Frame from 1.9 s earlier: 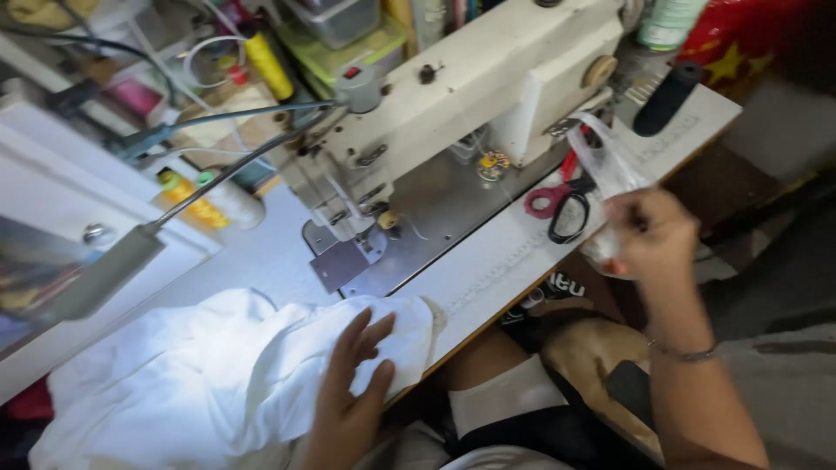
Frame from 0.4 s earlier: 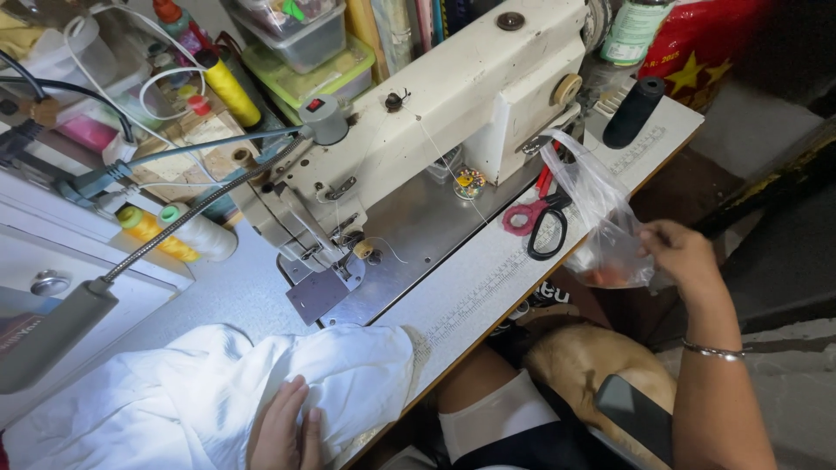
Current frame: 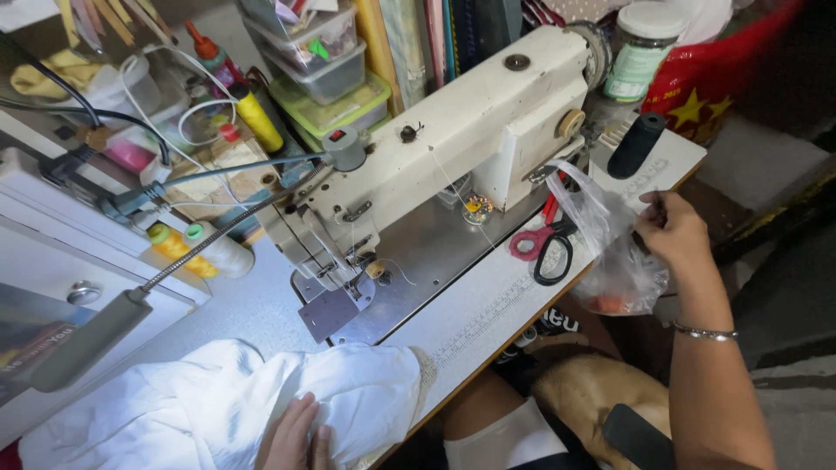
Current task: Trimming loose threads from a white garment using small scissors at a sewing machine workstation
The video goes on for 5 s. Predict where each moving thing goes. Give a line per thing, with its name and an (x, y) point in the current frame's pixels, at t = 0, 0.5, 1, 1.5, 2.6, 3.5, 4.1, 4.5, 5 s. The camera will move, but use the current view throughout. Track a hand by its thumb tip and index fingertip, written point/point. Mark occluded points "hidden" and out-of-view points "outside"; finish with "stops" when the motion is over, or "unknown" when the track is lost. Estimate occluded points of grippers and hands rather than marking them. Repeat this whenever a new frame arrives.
white garment: (229, 407) (229, 407) (229, 407) (229, 407) (229, 407) (229, 407) (229, 407) outside outside
black thread spool: (636, 146) (636, 146) (634, 139) (623, 383) (640, 233) hidden hidden hidden hidden
small red thread snips: hidden (493, 240) (465, 246) stops
left hand: (326, 427)/(316, 403) (326, 428)/(316, 404) (346, 423)/(322, 397) (592, 331)/(573, 298) (588, 462)/(597, 463) outside outside (249, 469)/(184, 432) outside
right hand: (642, 220)/(642, 202) (523, 231)/(511, 211) (647, 150)/(641, 120) (684, 368)/(663, 335) (687, 251)/(695, 220) unknown

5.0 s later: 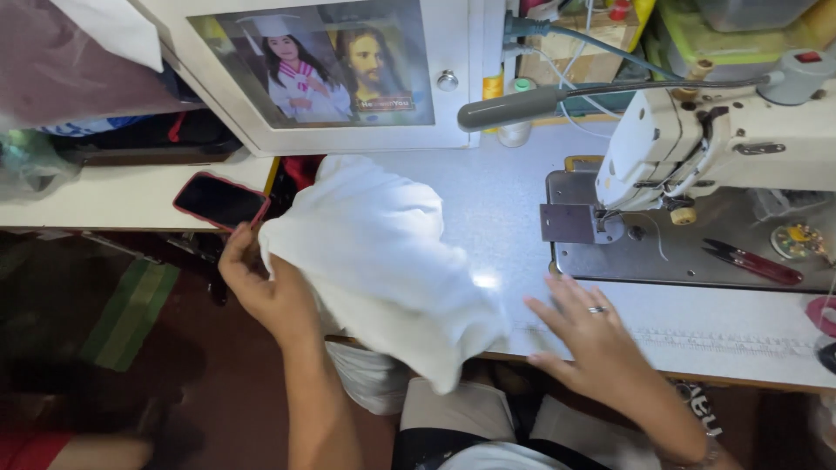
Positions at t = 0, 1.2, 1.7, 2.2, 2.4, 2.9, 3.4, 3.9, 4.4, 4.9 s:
white garment: (379, 268) (442, 275) (426, 267) (459, 277) (481, 301) (464, 305) (529, 308) (469, 296) (468, 293) (485, 298)
left hand: (269, 246)/(244, 234) (305, 197)/(337, 197) (313, 203)/(312, 173) (265, 193)/(266, 187) (334, 198)/(326, 178) (390, 266)/(406, 228) (315, 199)/(317, 186) (410, 200)/(413, 193) (424, 196)/(441, 175) (397, 221)/(414, 188)
right hand: (531, 357)/(526, 299) (552, 301)/(552, 274) (435, 248)/(450, 254) (719, 255)/(696, 228) (688, 275)/(695, 267) (589, 342)/(585, 338) outside (583, 298)/(563, 288) (500, 293)/(517, 232) (642, 306)/(642, 286)

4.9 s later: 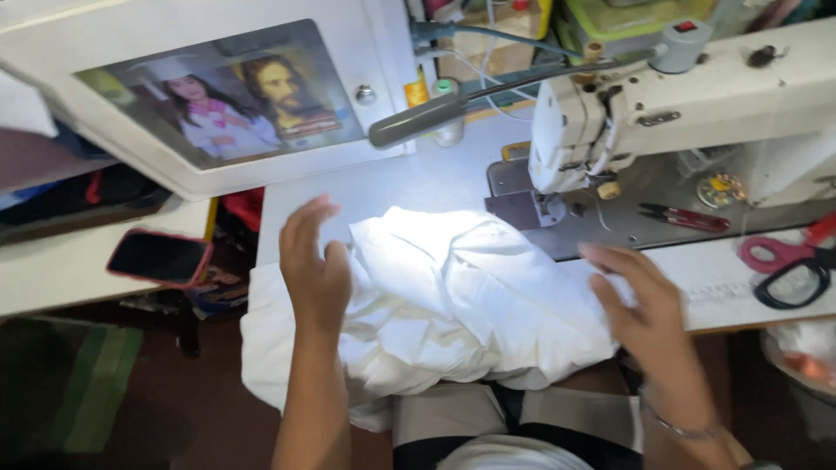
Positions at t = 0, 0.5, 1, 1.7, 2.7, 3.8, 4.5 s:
white garment: (438, 307) (433, 314) (437, 314) (446, 314) (472, 297) (513, 329) (457, 317)
left hand: (335, 247)/(345, 212) (560, 444)/(542, 412) unknown
right hand: (587, 284)/(583, 265) (560, 387)/(574, 360) (606, 318)/(595, 319) (603, 316)/(583, 310) (585, 292)/(579, 288) (792, 298)/(801, 282) (579, 311)/(594, 268)

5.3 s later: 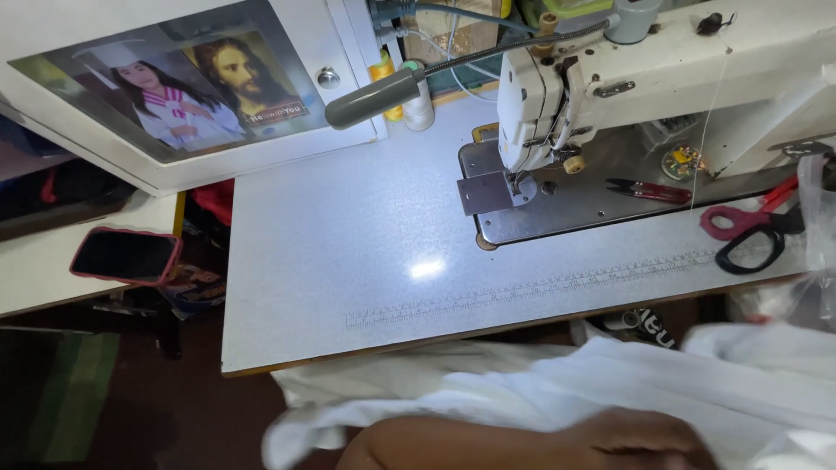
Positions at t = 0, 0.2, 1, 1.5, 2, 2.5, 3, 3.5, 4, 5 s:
white garment: (562, 392) (596, 394) (472, 346) (468, 348) (430, 294) (468, 327) (464, 324) (461, 325) (444, 335) (430, 337)
small red thread snips: (650, 192) (650, 192) (650, 192) (650, 192) (650, 192) (650, 192) (629, 192) (610, 207) (523, 269) hidden
left hand: (684, 463)/(703, 469) (425, 367)/(435, 364) (346, 312)/(327, 332) (325, 345)/(328, 336) (202, 224)/(198, 222) (522, 280)/(513, 250) (505, 252)/(501, 254) (493, 230)/(488, 242) (501, 234)/(494, 246) (494, 243)/(491, 248)

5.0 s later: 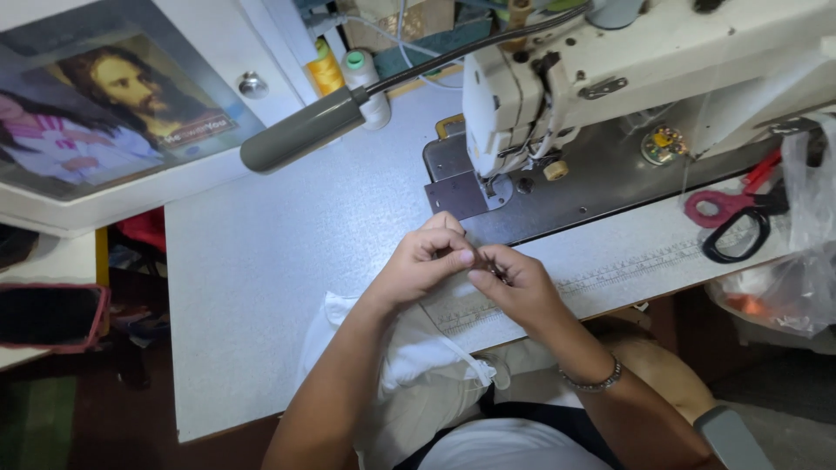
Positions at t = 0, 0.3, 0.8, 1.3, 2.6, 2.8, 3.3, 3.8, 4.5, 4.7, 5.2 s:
white garment: (418, 372) (448, 367) (448, 367) (448, 367) (543, 395) (568, 405) (597, 411) outside (435, 381) (435, 389) (459, 376)
left hand: (477, 257)/(474, 260) (468, 258)/(483, 243) (388, 312)/(399, 283) (370, 238)/(373, 256) (420, 449)/(414, 414) (456, 449)/(444, 400) (536, 414)/(518, 339) (300, 469)/(287, 444) (274, 334)/(291, 324) (297, 349)/(290, 326) (157, 381)/(153, 384)
right hand: (473, 272)/(467, 266) (567, 279)/(566, 273) outside (737, 240)/(748, 220) (695, 359)/(675, 363) (721, 384)/(693, 359) (766, 307)/(739, 290) (770, 219)/(746, 209) (557, 314)/(558, 313) (554, 367)/(551, 335) (671, 274)/(673, 248)

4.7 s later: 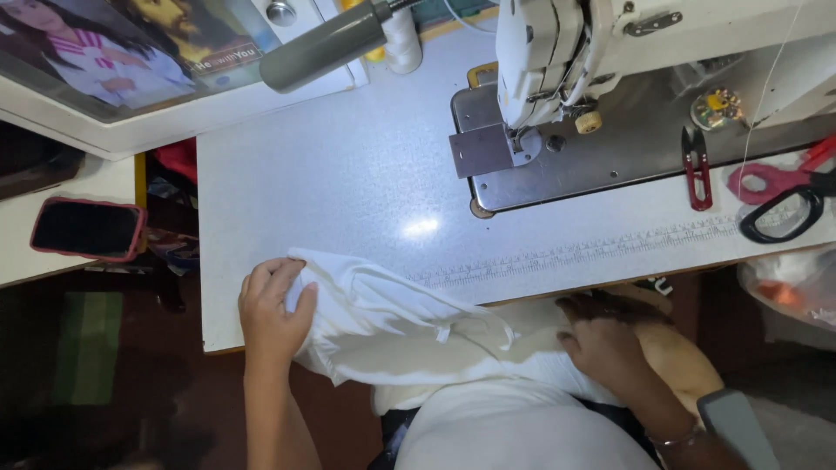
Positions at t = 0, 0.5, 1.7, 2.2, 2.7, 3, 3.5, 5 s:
white garment: (438, 339) (459, 326) (458, 312) (485, 357) (485, 324) (487, 321) (491, 325) (451, 294)
left hand: (308, 285)/(303, 263) (175, 295)/(172, 298) (279, 298)/(285, 277) (288, 371)/(297, 373) (317, 320)/(319, 309) (317, 317)/(325, 312) (320, 318)/(320, 311) (279, 228)/(291, 215)
right hand: (561, 334)/(563, 303) (701, 249)/(708, 221) unknown

